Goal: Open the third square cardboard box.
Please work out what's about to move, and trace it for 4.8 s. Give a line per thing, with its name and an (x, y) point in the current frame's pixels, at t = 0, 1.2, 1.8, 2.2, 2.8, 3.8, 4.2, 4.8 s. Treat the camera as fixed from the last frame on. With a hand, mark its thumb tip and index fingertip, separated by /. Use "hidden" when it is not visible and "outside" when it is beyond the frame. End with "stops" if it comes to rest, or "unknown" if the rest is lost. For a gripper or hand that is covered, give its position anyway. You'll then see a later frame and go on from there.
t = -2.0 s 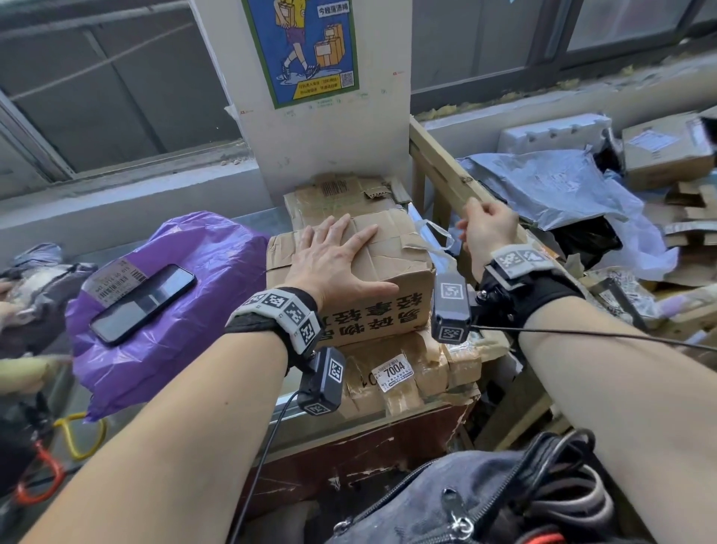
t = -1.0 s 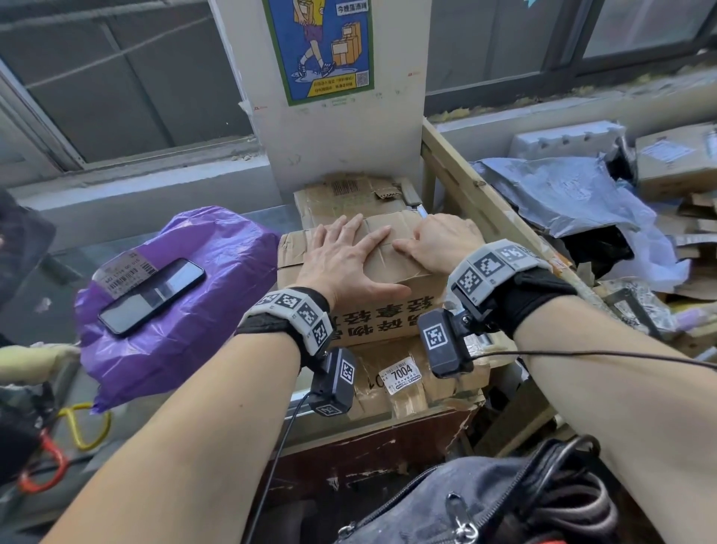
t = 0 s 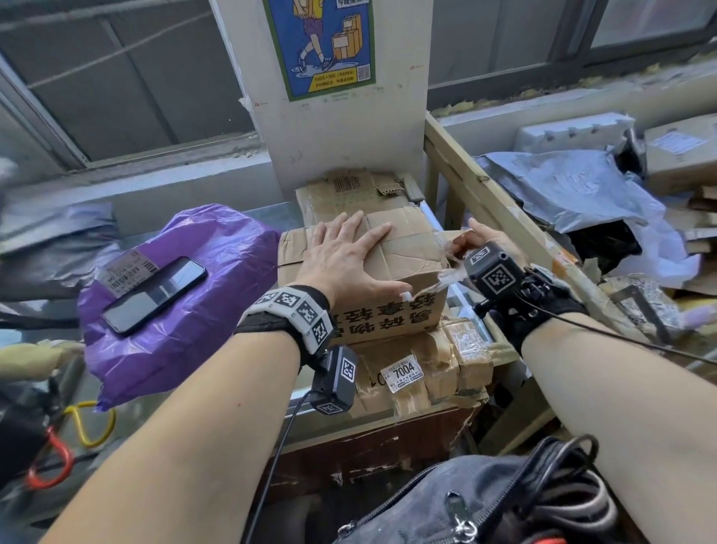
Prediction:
brown cardboard box with black Chinese characters: (364, 273) (362, 274) (365, 265) (360, 227) (386, 235) (407, 204) (408, 216) (390, 214)
left hand: (411, 287)/(392, 222) (409, 289)/(382, 228) (418, 277)/(394, 200) (400, 251)/(392, 198) (400, 196)/(376, 213) (359, 147)/(344, 148) (353, 169)/(340, 167) (370, 222)/(308, 196)
right hand: (470, 220)/(478, 241) (449, 218)/(464, 207) (462, 172)/(455, 163) (437, 167)/(438, 179) (420, 223)/(434, 215) (433, 203)/(496, 167) (447, 197)/(471, 195) (473, 196)/(459, 171)

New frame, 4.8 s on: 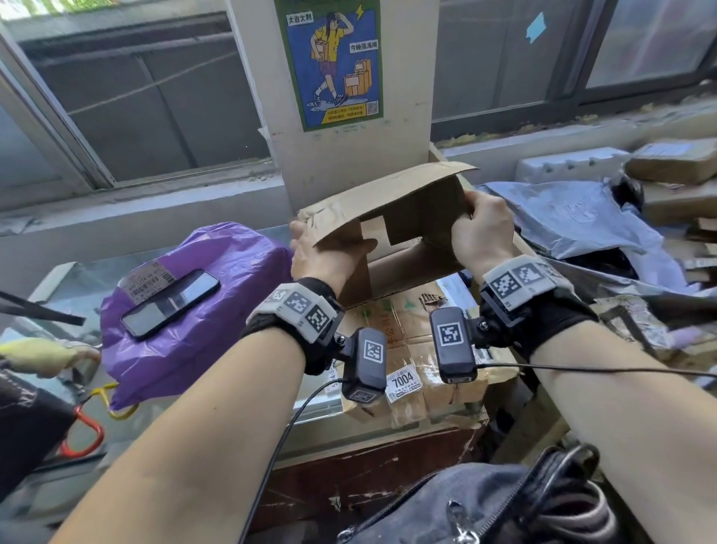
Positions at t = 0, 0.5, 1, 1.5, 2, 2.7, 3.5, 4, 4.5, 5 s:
brown cardboard box with black Chinese characters: (392, 233) (407, 226) (412, 236) (399, 198) (348, 220) (385, 232) (393, 263) (431, 245) (433, 243) (438, 245)
left hand: (373, 240)/(317, 215) (361, 260)/(332, 198) (336, 265)/(337, 208) (440, 208)/(435, 226) (368, 196)/(373, 192) (307, 210)/(317, 191) (316, 210)/(297, 192) (402, 283)/(383, 208) (375, 255)/(363, 210) (371, 255)/(359, 230)
right hand: (467, 218)/(455, 197) (491, 228)/(475, 202) (489, 239)/(476, 202) (469, 210)/(460, 184) (444, 228)/(427, 216) (473, 203)/(452, 224) (450, 213)/(444, 223) (473, 211)/(463, 226) (423, 238)/(428, 232) (422, 241)/(417, 245)

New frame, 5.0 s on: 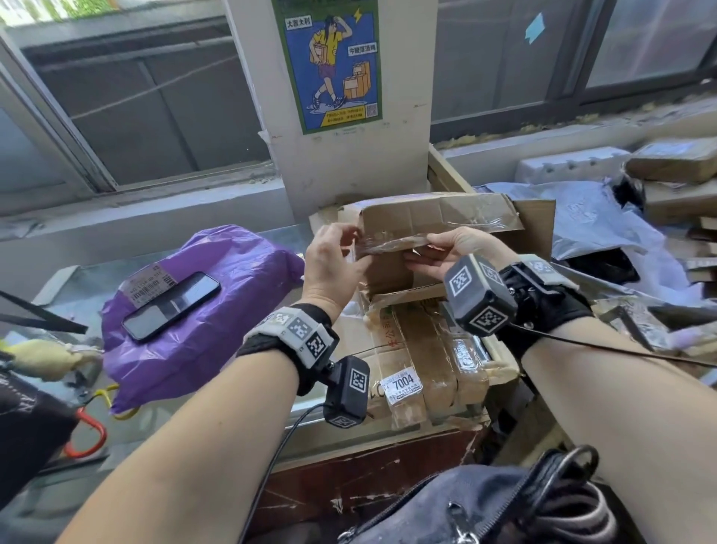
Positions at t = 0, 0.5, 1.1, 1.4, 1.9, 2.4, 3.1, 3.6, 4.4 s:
brown cardboard box with black Chinese characters: (437, 247) (455, 242) (464, 245) (457, 241) (441, 239) (452, 250) (459, 246) (461, 241) (453, 241)
left hand: (370, 257)/(358, 232) (387, 250)/(382, 222) (384, 250)/(391, 244) (394, 254)/(396, 247) (402, 266)/(387, 247) (388, 253)/(389, 247) (385, 247)/(388, 242) (418, 266)/(396, 234) (408, 262)/(400, 271)
right hand: (421, 242)/(416, 246) (446, 236)/(431, 236) (437, 239)/(430, 241) (441, 239)/(438, 240) (451, 234)/(446, 241) (452, 243)/(447, 243) (442, 228)/(434, 231) (438, 225)/(422, 239) (447, 228)/(427, 241)

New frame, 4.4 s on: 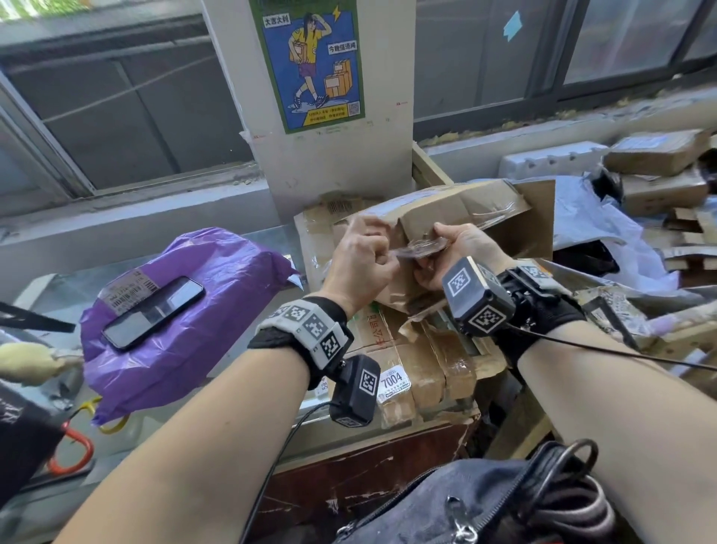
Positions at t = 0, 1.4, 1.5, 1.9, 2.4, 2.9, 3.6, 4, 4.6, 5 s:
brown cardboard box with black Chinese characters: (437, 238) (438, 228) (442, 226) (444, 238) (430, 238) (399, 244) (362, 272) (361, 285) (361, 275) (355, 278)
left hand: (393, 260)/(385, 269) (376, 230)/(383, 190) (383, 226)/(382, 198) (394, 206)/(382, 203) (394, 212)/(375, 206) (345, 239)/(321, 208) (288, 288)/(290, 295) (335, 310)/(341, 332) (337, 295)/(331, 297) (295, 257)/(299, 256)
right hand: (431, 225)/(412, 238) (383, 219)/(384, 214) (389, 242)/(393, 222) (388, 276)/(403, 263) (378, 278)/(386, 290) (366, 259)/(390, 274) (379, 312)/(385, 285) (372, 344)/(375, 304) (384, 320)/(382, 288) (407, 270)/(444, 224)

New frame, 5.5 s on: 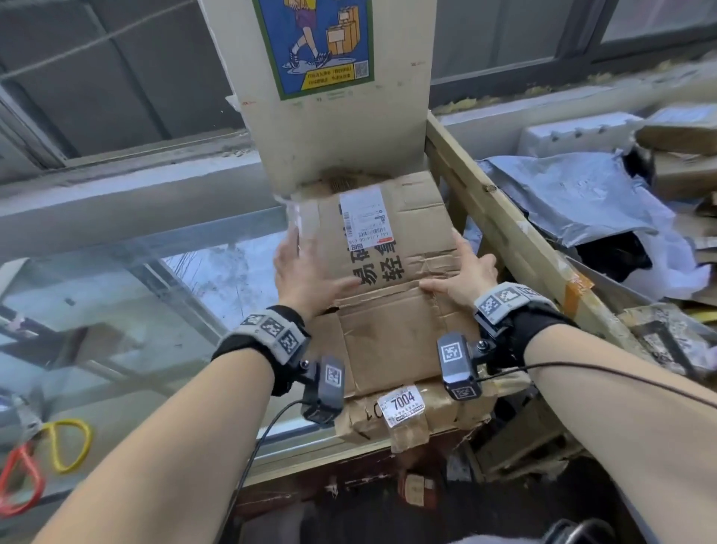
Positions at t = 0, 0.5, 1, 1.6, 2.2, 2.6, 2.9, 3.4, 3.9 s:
brown cardboard box with black Chinese characters: (378, 278) (382, 292) (380, 291) (381, 297) (383, 276) (377, 297) (374, 325) (372, 315) (396, 294)
flattened taped cardboard with 7004 label: (401, 402) (401, 402) (401, 402) (401, 402) (418, 416) (381, 466) (369, 496) outside outside
left hand: (364, 279)/(322, 225) (395, 345)/(384, 284) (364, 318)/(301, 293) (354, 328)/(351, 331) (337, 318)/(327, 304) (313, 332)/(315, 325) (306, 363)/(318, 376) (294, 356)/(305, 352) (305, 350)/(311, 327)
right hand: (421, 281)/(454, 232) (399, 330)/(395, 280) (401, 321)/(401, 273) (409, 337)/(415, 284) (437, 307)/(473, 276) (443, 349)/(439, 351) (440, 367)/(440, 364) (447, 390)/(439, 380) (482, 398)/(466, 382)

